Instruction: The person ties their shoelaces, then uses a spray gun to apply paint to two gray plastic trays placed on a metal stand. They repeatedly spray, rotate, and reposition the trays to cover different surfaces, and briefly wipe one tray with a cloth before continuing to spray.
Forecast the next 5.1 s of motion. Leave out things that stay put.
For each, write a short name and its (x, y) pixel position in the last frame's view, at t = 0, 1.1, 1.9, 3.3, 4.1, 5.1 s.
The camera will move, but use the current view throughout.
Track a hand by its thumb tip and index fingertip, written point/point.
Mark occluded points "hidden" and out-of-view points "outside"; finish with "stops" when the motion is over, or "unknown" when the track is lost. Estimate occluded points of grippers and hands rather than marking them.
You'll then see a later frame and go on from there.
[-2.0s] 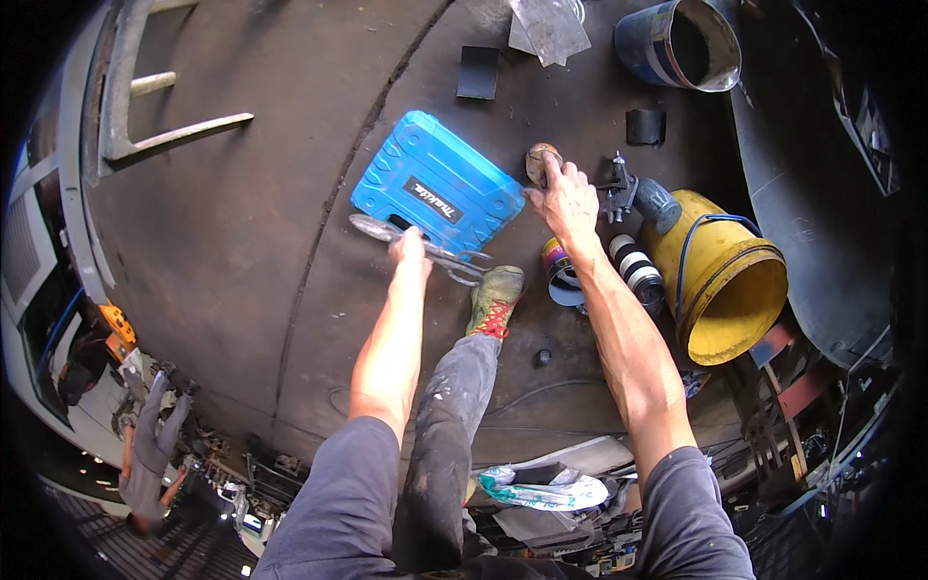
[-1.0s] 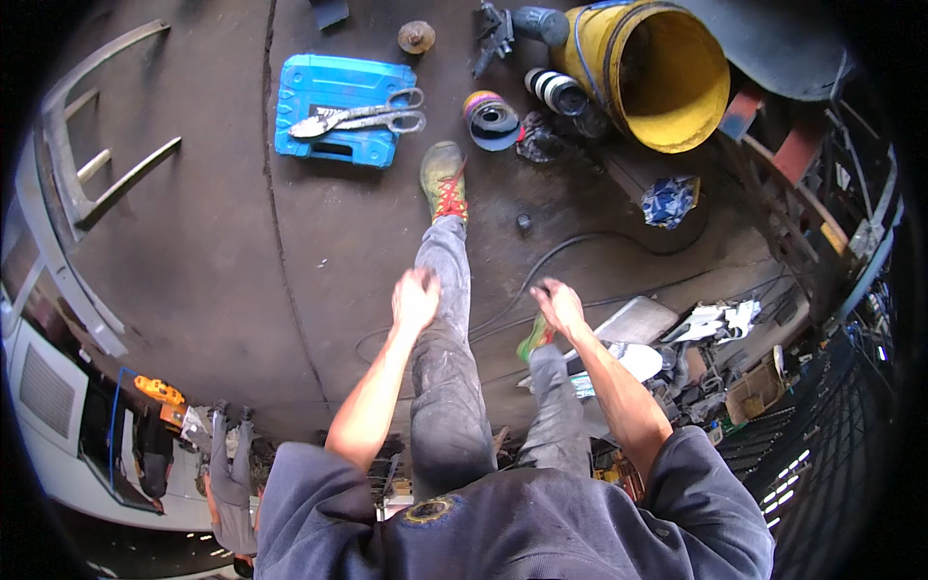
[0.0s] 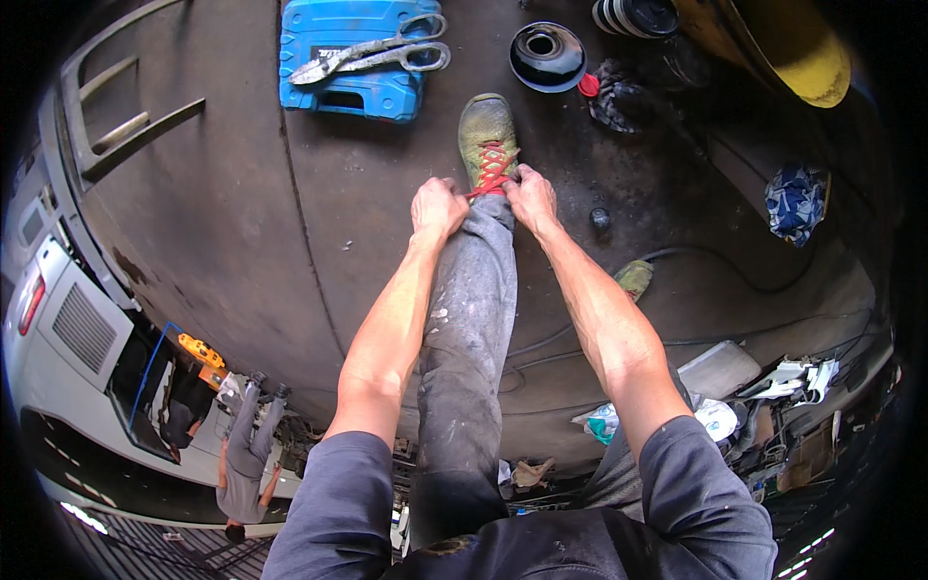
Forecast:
black air hose: (689, 251) (689, 251) (689, 251) (689, 251) (689, 251) (728, 327)
left hand: (455, 197)/(453, 194) (480, 203)/(470, 205) (464, 202)/(457, 198) (445, 306)/(420, 275) (622, 79)/(602, 84) (673, 352)/(658, 319)
right hand: (504, 183)/(513, 178) (504, 189)/(511, 180) (512, 187)/(512, 178) (637, 395)/(636, 394) (624, 458)/(639, 440) (644, 460)/(648, 449)

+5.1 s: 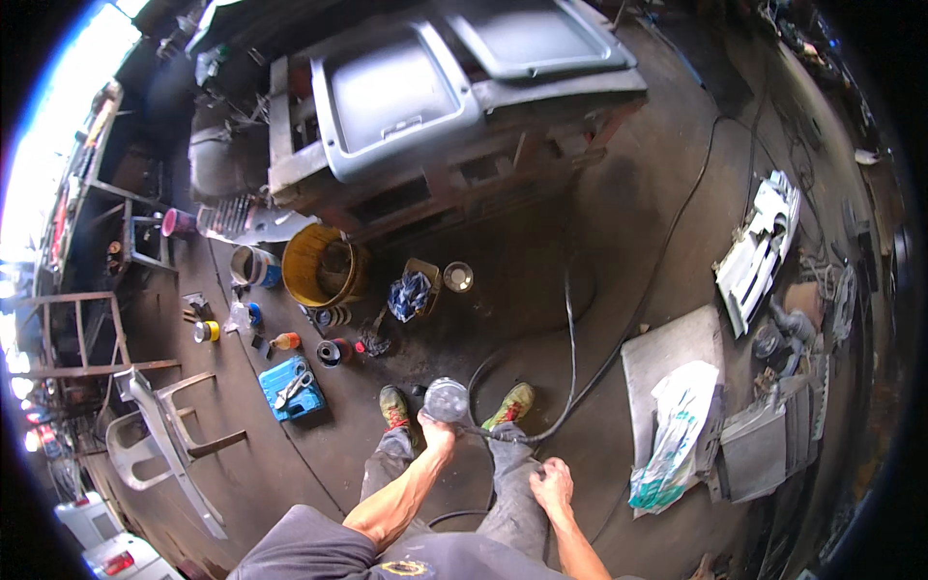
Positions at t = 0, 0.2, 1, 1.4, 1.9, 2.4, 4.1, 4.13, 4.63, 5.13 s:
paint spray gun with cup: (444, 407) (506, 404) (689, 237) (674, 170) (682, 116) (729, 90) (702, 91) (701, 86) (689, 53) (686, 53)
black air hose: (571, 348) (619, 378) (700, 175) (699, 131) (709, 118) (710, 118) (691, 109) (688, 110) (694, 218) (692, 215)
left hand: (445, 406)/(424, 401) (509, 411)/(477, 391) (526, 216)/(503, 207) (489, 159)/(474, 160) (531, 169)/(515, 169) (591, 100)/(565, 91) (493, 46)/(460, 40) (502, 51)/(467, 47) (512, 55)/(477, 50) (526, 62)/(490, 58)
right hand: (532, 477)/(540, 469) (532, 460)/(544, 424) (660, 288)/(660, 237) (664, 224)/(648, 167) (678, 153)/(661, 110) (717, 114)/(708, 88) (686, 114)/(679, 95) (686, 109)/(679, 92) (679, 79)/(668, 62) (678, 76)/(667, 64)

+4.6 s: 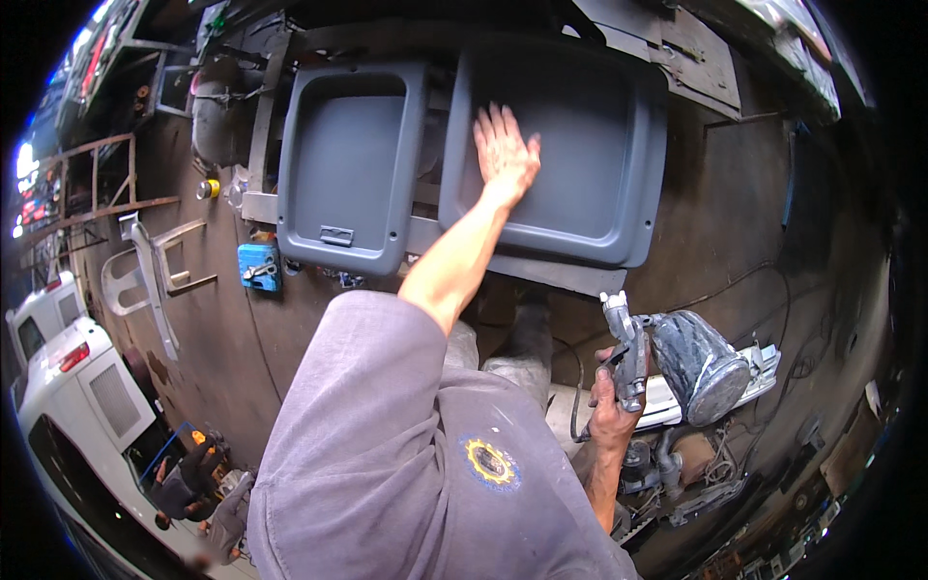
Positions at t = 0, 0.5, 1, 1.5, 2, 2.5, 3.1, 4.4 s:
paint spray gun with cup: (660, 357) (656, 355) (653, 357) (650, 355) (646, 353) (592, 344) (664, 367) (859, 222)
black air hose: (577, 391) (577, 391) (578, 391) (578, 392) (578, 398) (652, 348) (720, 290) (707, 345)
left hand: (535, 142)/(500, 113) (539, 166)/(504, 136) (498, 167)/(479, 141) (498, 160)/(474, 130) (494, 204)/(469, 179) (506, 221)/(475, 185) (602, 114)/(584, 79) (553, 276)/(566, 240)
right hand: (601, 373)/(628, 341) (601, 373)/(621, 343) (600, 373)/(616, 348) (594, 371)/(612, 345) (592, 372)/(618, 338) (549, 376)/(569, 333) (607, 377)/(642, 346) (835, 243)/(804, 237)

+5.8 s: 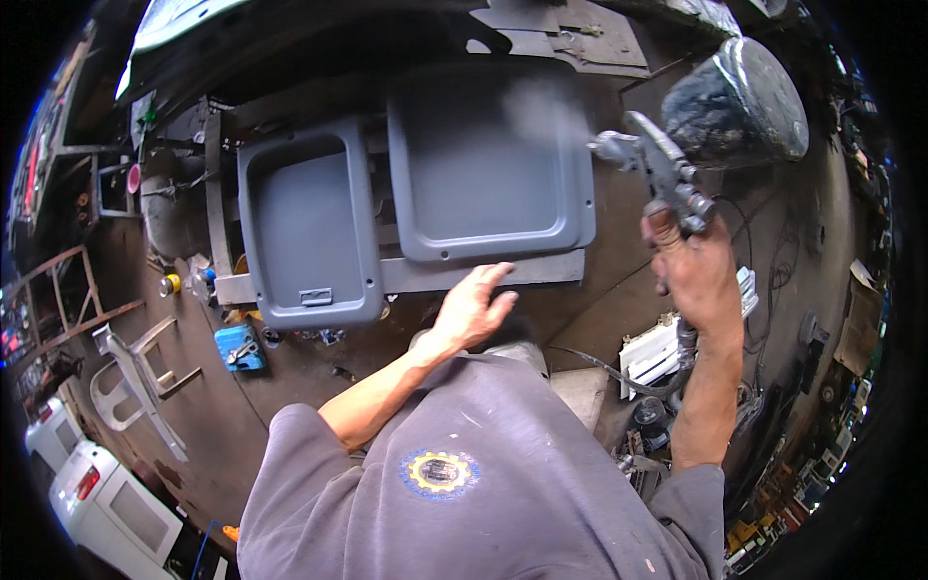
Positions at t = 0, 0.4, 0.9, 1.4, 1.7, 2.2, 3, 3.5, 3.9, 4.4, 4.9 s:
paint spray gun with cup: (692, 149) (706, 216) (685, 304) (701, 338) (709, 342) (628, 323) (617, 280) (608, 243) (471, 312) (503, 121) (691, 224)
black air hose: (609, 368) (596, 355) (581, 442) (559, 369) (547, 387) (548, 351) (568, 399) (559, 368) (577, 283) (576, 309) (634, 355)
left hand: (510, 298)/(506, 266) (556, 336)/(561, 310) (622, 417)/(633, 423) (634, 434)/(633, 439) (631, 432)/(633, 437) (577, 416)/(594, 402) (510, 370)/(520, 350) (508, 365)/(517, 344) (501, 361)/(507, 350) (496, 363)/(502, 346) (500, 354)/(503, 340)
right hand: (647, 207)/(651, 195) (665, 288)/(660, 280) (632, 365)/(641, 329) (642, 400)/(651, 357) (647, 392)/(658, 359) (571, 401)/(591, 326) (578, 369)/(590, 295) (548, 331)/(574, 252) (482, 390)/(462, 338) (494, 191)/(486, 134) (644, 275)/(661, 226)

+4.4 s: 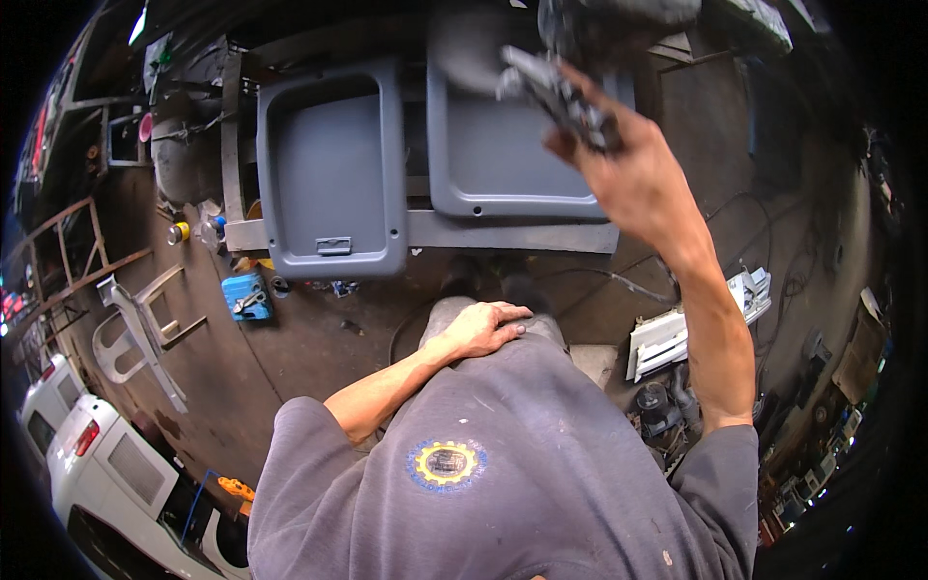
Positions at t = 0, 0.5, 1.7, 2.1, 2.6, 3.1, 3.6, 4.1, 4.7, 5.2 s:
paint spray gun with cup: (576, 72) (746, 218) (770, 136) (765, 201) (764, 30) hidden (768, 16) (651, 15) outside (336, 121)
large gray plastic tray: (525, 128) (525, 128) (525, 128) (503, 118) (526, 112) (550, 97) (535, 112) (541, 130) stops
black air hose: (631, 286) (649, 344) (685, 255) (706, 334) (708, 230) (714, 176) (736, 253) (688, 234) (708, 185) (696, 191)
left hand: (520, 331)/(528, 314) (526, 322)/(530, 307) (451, 146)/(424, 138) (379, 88)/(377, 111) (376, 99)/(414, 101) (379, 122)/(422, 114) (390, 100)/(424, 101) (395, 97)/(416, 114) (457, 324)/(448, 317) (433, 330)/(426, 324)
right hand: (558, 145)/(553, 83) (695, 261)/(715, 214) (758, 161)/(755, 142) (767, 242)/(757, 207) (751, 40)/(749, 57) unknown

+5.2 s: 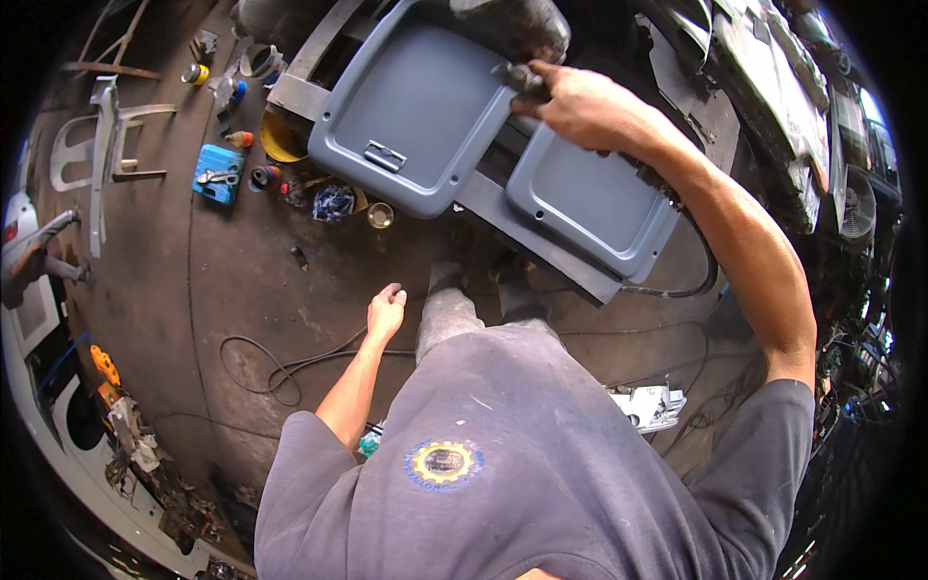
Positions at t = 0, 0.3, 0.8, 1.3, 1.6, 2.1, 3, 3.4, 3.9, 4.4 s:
paint spray gun with cup: (522, 55) (524, 65) (587, 275) (662, 380) (652, 340) (703, 300) (387, 301) (377, 238) hidden hidden
black air hose: (696, 287) (685, 318) (677, 321) (574, 333) (659, 335) (531, 424) (456, 307) (513, 256) (547, 295) (547, 295)
left hand: (404, 294)/(397, 286) (397, 300)/(392, 293) (401, 294)/(395, 288) (441, 257)/(438, 249) (491, 179)/(485, 168) (471, 259)/(468, 247) (387, 299)/(383, 300) (376, 238)/(366, 242) (372, 278)/(356, 272) (359, 321)/(351, 308)
right hand: (512, 100)/(530, 59) (517, 114)/(537, 84) (565, 325)/(569, 299) (626, 380)/(657, 366) (613, 368)/(643, 332) (666, 312)/(691, 285) (458, 361)/(456, 350) (485, 407)/(491, 408) (473, 407)/(477, 405) (479, 388)/(482, 385)

